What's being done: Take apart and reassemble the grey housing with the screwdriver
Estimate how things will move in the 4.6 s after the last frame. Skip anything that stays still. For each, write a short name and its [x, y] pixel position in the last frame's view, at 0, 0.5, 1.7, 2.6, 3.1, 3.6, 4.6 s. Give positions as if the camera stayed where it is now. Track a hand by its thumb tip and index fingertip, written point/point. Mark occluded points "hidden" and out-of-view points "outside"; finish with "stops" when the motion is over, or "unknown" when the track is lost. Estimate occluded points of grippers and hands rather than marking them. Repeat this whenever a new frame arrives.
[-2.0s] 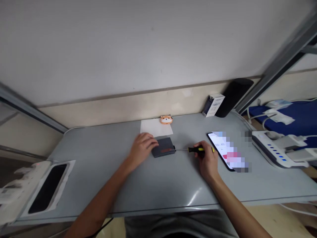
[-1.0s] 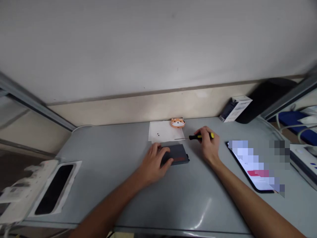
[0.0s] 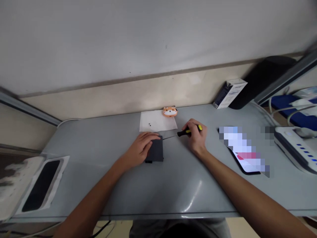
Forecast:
black and yellow screwdriver: [186, 132] [182, 140] [185, 128] [189, 148] [198, 146] [184, 145] [188, 138]
grey housing cover with red lettering: [155, 149] [155, 148] [153, 146] [166, 153] [168, 149] [173, 147] [184, 143]
green circuit board: hidden hidden hidden hidden hidden [159, 148] [166, 148]
left hand: [152, 142]/[161, 140] [154, 143]/[159, 142] [148, 124]/[148, 125] [160, 162]/[165, 143] [165, 163]/[162, 143] [163, 163]/[163, 137] [163, 156]/[167, 145]
right hand: [187, 124]/[184, 132] [180, 130]/[179, 140] [188, 118]/[186, 124] [182, 137]/[189, 148] [194, 134]/[196, 150] [177, 136]/[178, 150] [185, 128]/[188, 142]

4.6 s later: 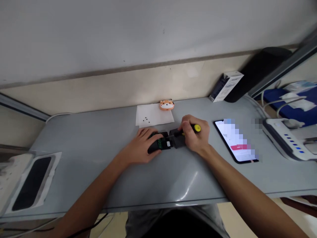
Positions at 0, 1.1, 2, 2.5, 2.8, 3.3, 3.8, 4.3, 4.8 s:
black and yellow screwdriver: [184, 131] [182, 131] [199, 117] [195, 120] [195, 119] [194, 120] [199, 123] [195, 122] [189, 122]
dark grey housing base: [159, 142] [158, 142] [157, 140] [154, 138] [153, 137] stops
green circuit board: [162, 141] [161, 142] [161, 139] [157, 137] [164, 147] [169, 159] [167, 158] stops
left hand: [160, 150]/[164, 139] [157, 145]/[157, 147] [164, 143]/[165, 126] [159, 144]/[160, 129] [166, 154]/[169, 139] [168, 154]/[163, 149] [141, 129]/[133, 142] [141, 129]/[129, 143] [142, 133]/[132, 142]
right hand: [181, 121]/[184, 135] [182, 118]/[180, 131] [204, 103]/[200, 115] [201, 108]/[197, 118] [207, 108]/[197, 116] [204, 109]/[196, 116] [209, 112]/[204, 122] [203, 111]/[198, 117] [196, 111]/[191, 119]

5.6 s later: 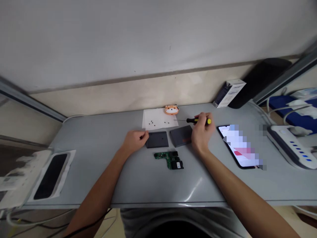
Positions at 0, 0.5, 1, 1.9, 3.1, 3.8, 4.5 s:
black and yellow screwdriver: [195, 120] [188, 123] [195, 122] [189, 130] [177, 139] [182, 136] [188, 122]
green circuit board: [171, 159] [171, 159] [171, 159] [171, 159] [160, 139] [161, 141] [163, 141]
left hand: [148, 132]/[138, 140] [147, 132]/[139, 139] [149, 131]/[141, 140] [150, 133]/[142, 143] [146, 141]/[148, 140] [145, 131]/[147, 128] [167, 149]/[167, 132]
right hand: [203, 112]/[197, 120] [196, 115]/[190, 122] [204, 113]/[197, 121] [179, 130]/[178, 128] [168, 143]/[163, 137] [171, 132]/[166, 129] [189, 113]/[186, 121]

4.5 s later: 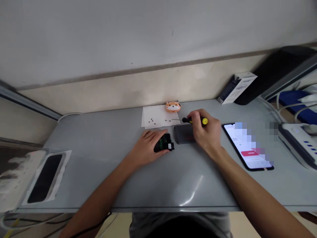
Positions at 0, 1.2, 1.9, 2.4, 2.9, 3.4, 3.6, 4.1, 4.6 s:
black and yellow screwdriver: [191, 120] [200, 129] [196, 132] [192, 134] [188, 129] [185, 128] stops
left hand: [168, 149]/[168, 132] [164, 141]/[164, 134] [162, 137]/[159, 138] [160, 136]/[161, 137] [163, 140]/[164, 140] [167, 151]/[170, 134] stops
right hand: [192, 111]/[188, 120] [212, 117]/[202, 126] [206, 118]/[195, 129] [200, 120]/[189, 133] [192, 124]/[189, 123] [185, 121]/[184, 123] stops

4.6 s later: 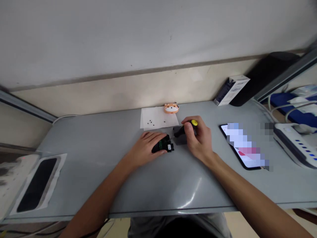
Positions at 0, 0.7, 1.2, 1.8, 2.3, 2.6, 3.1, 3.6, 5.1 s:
black and yellow screwdriver: [183, 129] [183, 128] [183, 127] [183, 128] [189, 127] [190, 126] [187, 128] [184, 129] [187, 131]
left hand: [166, 151]/[168, 137] [166, 151]/[168, 137] [166, 150]/[168, 138] [167, 151]/[168, 139] [164, 145]/[165, 141] [164, 144]/[164, 145] [165, 151]/[167, 137] [165, 150]/[167, 138] [163, 146]/[165, 141]
right hand: [184, 122]/[182, 125] [186, 118]/[183, 123] [187, 117]/[184, 122] [187, 117]/[184, 122] [198, 113]/[189, 121] [200, 112]/[191, 121] [190, 118]/[186, 122] [187, 119]/[185, 123] [193, 122]/[189, 125]

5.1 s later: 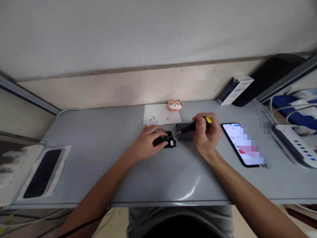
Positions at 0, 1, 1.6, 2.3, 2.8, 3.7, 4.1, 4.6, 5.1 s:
black and yellow screwdriver: [191, 126] [195, 126] [196, 127] [188, 127] [187, 127] [184, 128] [185, 128] [181, 123] [183, 117]
right hand: [198, 118]/[193, 121] [205, 116]/[197, 121] [209, 117]/[199, 121] [189, 119]/[188, 121] [188, 119]/[187, 122] [184, 121]/[184, 124] [185, 121]/[184, 124] [173, 118]/[179, 122] [184, 111]/[176, 113]

